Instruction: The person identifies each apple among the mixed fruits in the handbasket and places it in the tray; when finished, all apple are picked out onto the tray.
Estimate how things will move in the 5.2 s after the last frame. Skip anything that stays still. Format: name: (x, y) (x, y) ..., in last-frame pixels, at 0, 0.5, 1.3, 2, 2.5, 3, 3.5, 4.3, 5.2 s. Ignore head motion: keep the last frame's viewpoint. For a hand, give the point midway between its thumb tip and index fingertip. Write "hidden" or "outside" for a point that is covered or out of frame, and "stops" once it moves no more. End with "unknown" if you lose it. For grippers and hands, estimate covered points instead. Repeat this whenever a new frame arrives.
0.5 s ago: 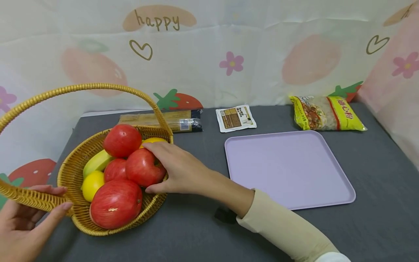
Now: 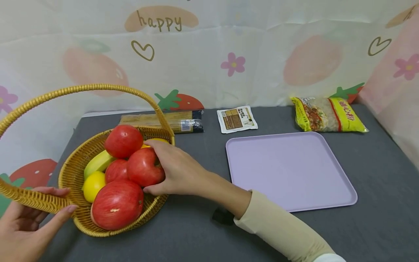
red apple: (146, 167) (147, 164) (154, 158) (162, 158) (171, 155) (188, 150) (207, 146) (230, 144) (241, 146)
right hand: (147, 164) (146, 163) (153, 156) (159, 156) (168, 153) (183, 148) (201, 144) (224, 142) (234, 143)

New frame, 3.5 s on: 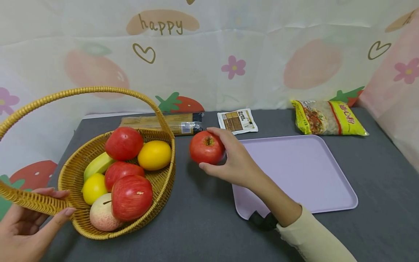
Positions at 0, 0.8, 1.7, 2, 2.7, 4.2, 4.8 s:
red apple: (207, 148) (230, 147) (241, 148) stops
right hand: (201, 146) (224, 144) (234, 146) (235, 145) (227, 145) (128, 196) (119, 206)

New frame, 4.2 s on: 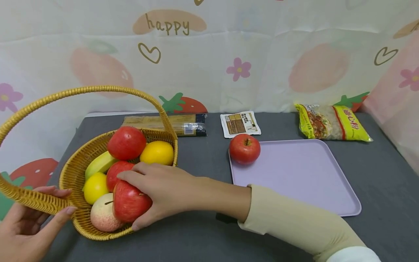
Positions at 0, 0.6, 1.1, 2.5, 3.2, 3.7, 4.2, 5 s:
streaked red apple with green top: (133, 199) (132, 201) (132, 201) (131, 198) (148, 192) (159, 195) (180, 186) (230, 159)
right hand: (129, 197) (121, 206) (124, 202) (124, 195) (141, 189) (153, 191) (172, 182) (219, 155)

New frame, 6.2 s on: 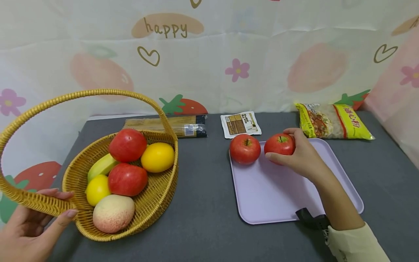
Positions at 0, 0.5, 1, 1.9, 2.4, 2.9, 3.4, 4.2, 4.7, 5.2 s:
deep red apple: (128, 146) (128, 146) (128, 146) (128, 146) (128, 146) (128, 146) (128, 146) (128, 144) (132, 146) (139, 151)
right hand: (269, 141) (268, 145) (269, 147) (260, 137) (205, 142) (142, 163) (117, 145) (121, 147) (126, 150) (136, 157)

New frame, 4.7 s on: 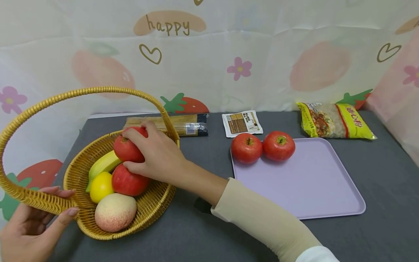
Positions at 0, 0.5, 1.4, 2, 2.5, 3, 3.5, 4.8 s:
deep red apple: (133, 145) (140, 149) (154, 158) (169, 159) (186, 158) (209, 153) (242, 146) (318, 129)
right hand: (128, 149) (137, 155) (154, 164) (170, 167) (186, 167) (208, 160) (238, 153) (310, 130)

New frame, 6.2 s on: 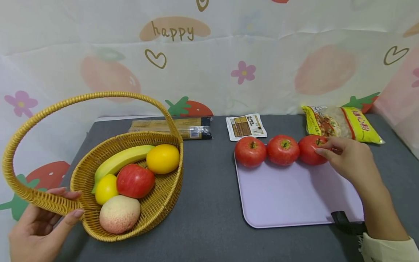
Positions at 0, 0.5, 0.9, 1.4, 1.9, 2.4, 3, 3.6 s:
right hand: (307, 150) (303, 138) (271, 139) (235, 139) (191, 149) (149, 173) (134, 178) (127, 178)

